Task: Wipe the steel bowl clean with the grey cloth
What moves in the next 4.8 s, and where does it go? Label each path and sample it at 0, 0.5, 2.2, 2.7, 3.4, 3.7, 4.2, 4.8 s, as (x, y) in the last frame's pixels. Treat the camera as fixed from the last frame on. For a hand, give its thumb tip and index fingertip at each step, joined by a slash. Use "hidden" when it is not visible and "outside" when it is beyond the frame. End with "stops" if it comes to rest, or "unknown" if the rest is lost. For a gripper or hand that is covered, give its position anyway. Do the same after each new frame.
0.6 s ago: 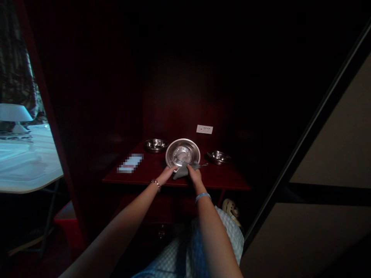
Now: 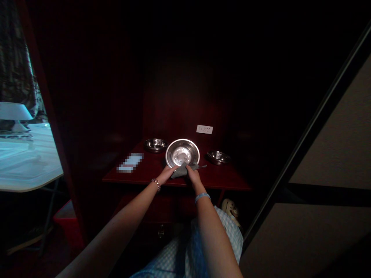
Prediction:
steel bowl: (183, 155) (182, 155) (174, 153) (181, 157) (182, 159) (184, 160) (188, 166) (187, 165)
grey cloth: (181, 171) (180, 171) (201, 160) (203, 157) (197, 155) (195, 156) (191, 161) (186, 171)
left hand: (181, 165)/(179, 160) (177, 166)/(178, 162) (171, 161)/(169, 157) (176, 163)/(171, 156) (177, 165)/(174, 156) (178, 166)/(176, 157) (177, 160)/(180, 161) (175, 158)/(178, 158)

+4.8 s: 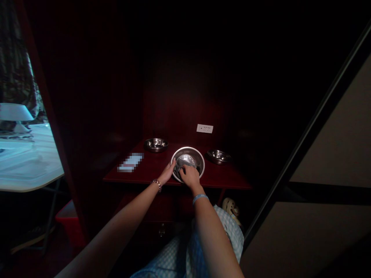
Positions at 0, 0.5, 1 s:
grey cloth: (187, 171) (191, 161) (188, 160)
right hand: (182, 168)/(182, 169) (183, 165)/(188, 164) (179, 166)/(183, 158)

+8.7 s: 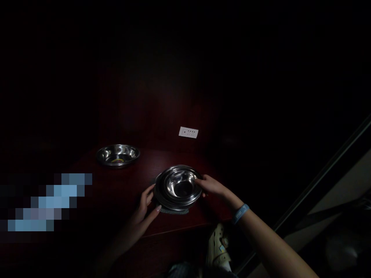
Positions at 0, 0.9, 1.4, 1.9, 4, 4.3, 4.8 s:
steel bowl: (177, 190) (176, 195) (177, 194) (182, 191) hidden (199, 166) (204, 169)
steel bowl: (180, 185) (175, 190) (177, 190) (184, 188) hidden (199, 164) (205, 166)
left hand: (159, 203)/(154, 184) (158, 204)/(155, 186) (160, 208)/(156, 185) (162, 214)/(160, 186) (164, 224)/(173, 207) (153, 186)/(154, 171) (131, 156)/(125, 159)
right hand: (191, 180)/(196, 188) (187, 188)/(185, 204) (187, 190)/(185, 196) (194, 192)/(193, 193) unknown

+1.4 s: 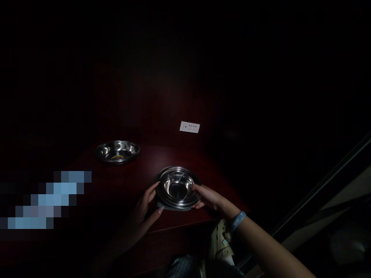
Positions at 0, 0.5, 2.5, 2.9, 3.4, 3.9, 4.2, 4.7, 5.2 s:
steel bowl: (179, 191) (184, 187) hidden (201, 162) (207, 165) stops
grey cloth: (168, 207) (168, 207) (168, 207) (168, 207) (168, 207) (168, 207) (168, 207) (168, 207) (175, 203)
steel bowl: (179, 186) (186, 184) hidden (201, 160) (207, 162) stops
steel bowl with sticker: (118, 151) (118, 151) (118, 151) (118, 151) (118, 151) (120, 150) (121, 150) (155, 148) (171, 191)
left hand: (161, 205)/(157, 182) (164, 211)/(161, 183) (166, 220)/(175, 203) (154, 182)/(155, 167) (131, 153)/(125, 155) (130, 154)/(124, 158) (127, 151)/(123, 152) (150, 160)/(151, 159) (150, 214)/(152, 194)
right hand: (189, 186)/(187, 193) (196, 188)/(196, 189) unknown

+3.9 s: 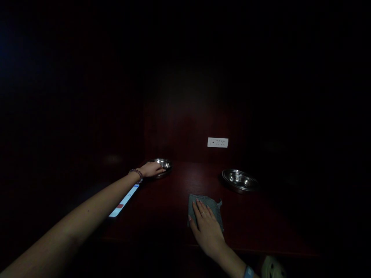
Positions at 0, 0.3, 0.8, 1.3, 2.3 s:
steel bowl with sticker: (158, 166) (159, 166) (183, 163) (197, 200) (174, 193)
left hand: (165, 170)/(161, 173) (163, 167)/(160, 168) (180, 174)/(181, 174) (182, 226)/(183, 205) (162, 194)/(170, 191)
right hand: (190, 216)/(192, 202) (190, 216)/(192, 202) (203, 204)/(200, 197) (213, 203)/(212, 191) (201, 209)/(202, 200)

